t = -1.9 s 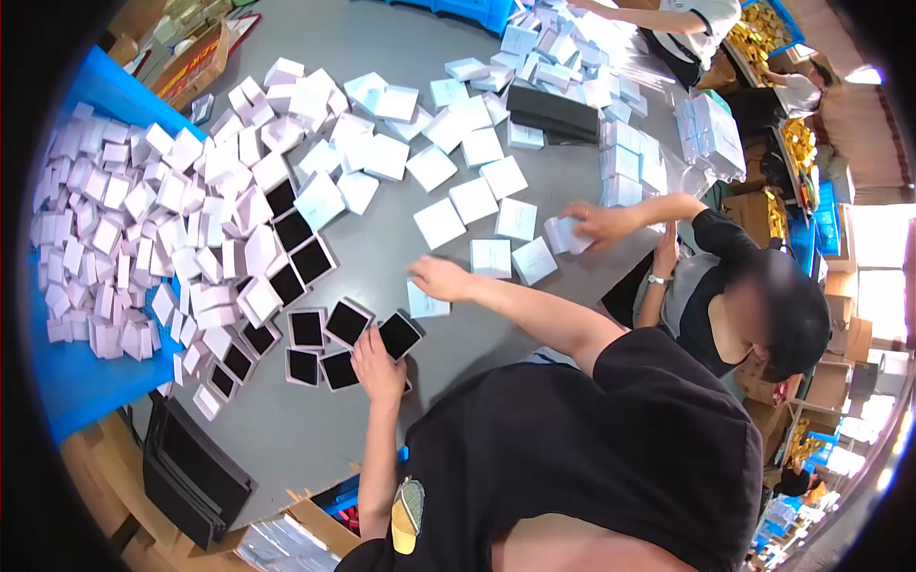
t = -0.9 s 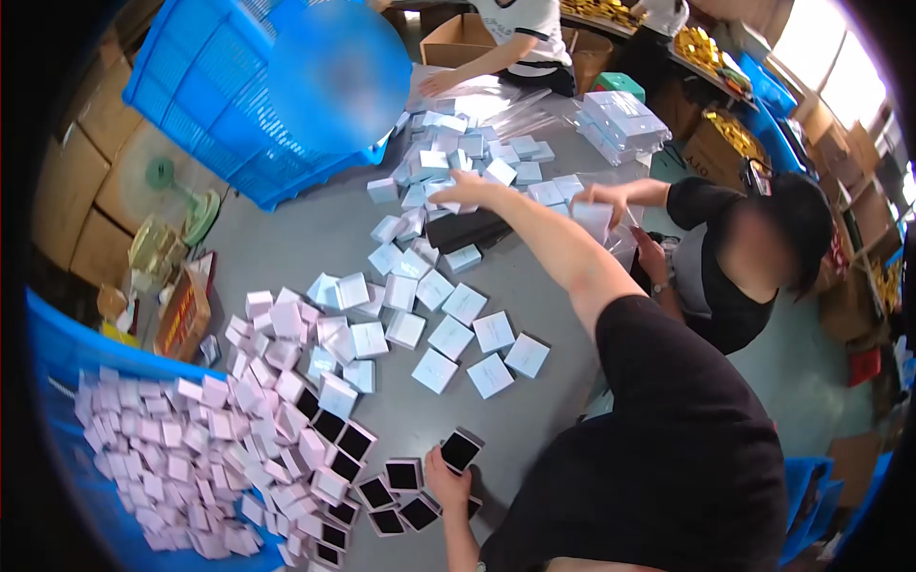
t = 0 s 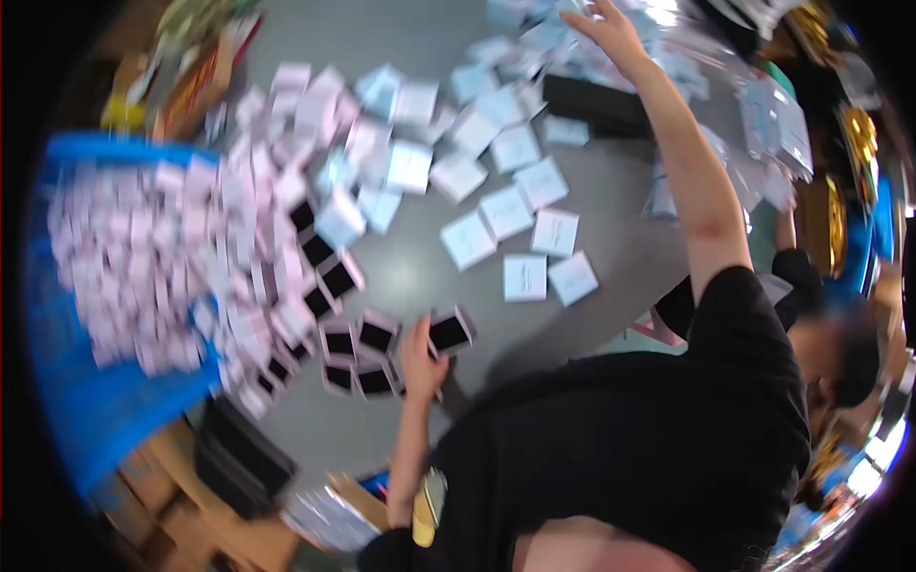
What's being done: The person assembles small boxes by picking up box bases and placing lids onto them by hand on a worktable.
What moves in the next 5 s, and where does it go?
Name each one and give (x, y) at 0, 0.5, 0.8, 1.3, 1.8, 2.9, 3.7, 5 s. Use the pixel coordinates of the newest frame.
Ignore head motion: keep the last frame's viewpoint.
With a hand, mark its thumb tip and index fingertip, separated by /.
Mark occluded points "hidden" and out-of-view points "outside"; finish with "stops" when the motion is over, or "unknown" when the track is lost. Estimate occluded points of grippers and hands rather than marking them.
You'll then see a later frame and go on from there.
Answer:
box base with black insert: (448, 332) (431, 347) (429, 346) (431, 345) (467, 345) (481, 343) stops
pale blue box lid: hidden (439, 344) (438, 342) (439, 341) (469, 338) (479, 342) stops
box base with black insert: (376, 335) (376, 335) (376, 335) (376, 335) (376, 339) (402, 314) (398, 314) (450, 315)
pale blue box lid: hidden hidden hidden hidden hidden (369, 331) (368, 330) (445, 316)
box base with black insert: (426, 392) (426, 392) (426, 392) (426, 392) (426, 392) (426, 392) (426, 392) (403, 299)
pale blue box lid: (376, 207) (376, 207) (376, 207) (376, 207) (376, 207) (376, 207) (376, 207) (380, 275)
left hand: (443, 353)/(426, 315) (449, 353)/(407, 317) (448, 351)/(409, 315) (448, 350)/(409, 317) (395, 370)/(368, 355) (424, 318)/(369, 290) (417, 319)/(372, 289) (404, 315)/(362, 286)
right hand: (558, 16)/outside (448, 361)/(422, 326) (456, 344)/(423, 324) (454, 346)/(420, 325) (483, 356)/(451, 328) (426, 320)/(387, 298) (430, 316)/(389, 302) (408, 289)/(379, 252)

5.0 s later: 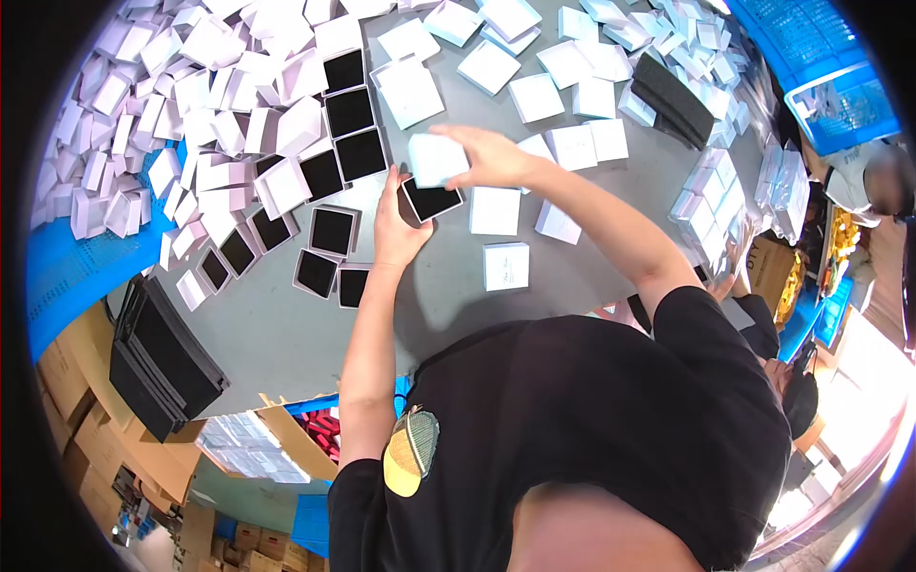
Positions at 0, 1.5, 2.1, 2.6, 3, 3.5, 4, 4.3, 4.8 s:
box base with black insert: (431, 197) (481, 218) stops
pale blue box lid: (437, 157) (481, 215) stops
box base with black insert: (334, 230) (402, 214) (427, 184) (422, 180) (423, 180) (438, 178) (429, 178) (451, 182) (482, 183)
pale blue box lid: (488, 67) (465, 142) (438, 164) (432, 174) (432, 174) (442, 152) (438, 173) (451, 179) (482, 180)
box base with black insert: (356, 286) (356, 286) (356, 286) (356, 286) (356, 286) (356, 286) (356, 286) (368, 281) (387, 273)
pale blue box lid: (535, 97) (535, 97) (535, 97) (535, 97) (535, 97) (535, 97) (535, 97) (535, 97) (510, 91)
left hand: (429, 215)/(395, 166) (400, 239)/(386, 191) (431, 201)/(396, 150) (438, 192)/(403, 146) (440, 193)/(405, 146) (433, 195)/(402, 146) (434, 197)/(405, 145) (378, 252)/(363, 211) (379, 291)/(381, 254)
right hand: (452, 186)/(434, 134) (468, 130)/(460, 108) (451, 188)/(427, 144) (456, 188)/(420, 160) (458, 190)/(418, 167) (461, 176)/(425, 143) (460, 192)/(425, 174) (465, 203)/(436, 178) (500, 117)/(499, 99)

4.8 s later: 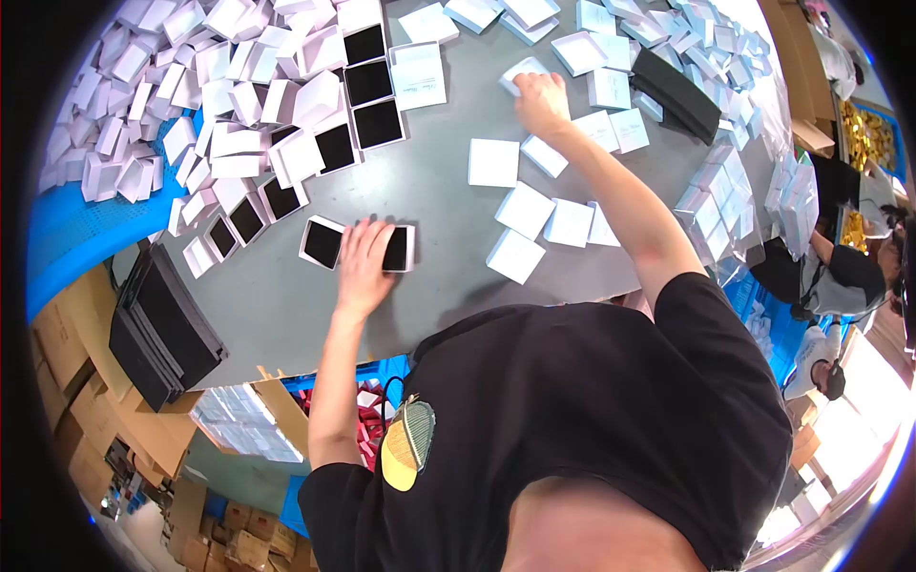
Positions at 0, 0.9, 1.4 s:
box base with black insert: (394, 247) (401, 235) (411, 231)
pale blue box lid: (525, 77) (409, 231) (415, 228)
left hand: (384, 265)/(389, 226) (424, 244)/(382, 200) (407, 253)/(367, 213)
right hand: (514, 102)/(515, 85) (432, 250)/(399, 232) (439, 249)/(409, 229)

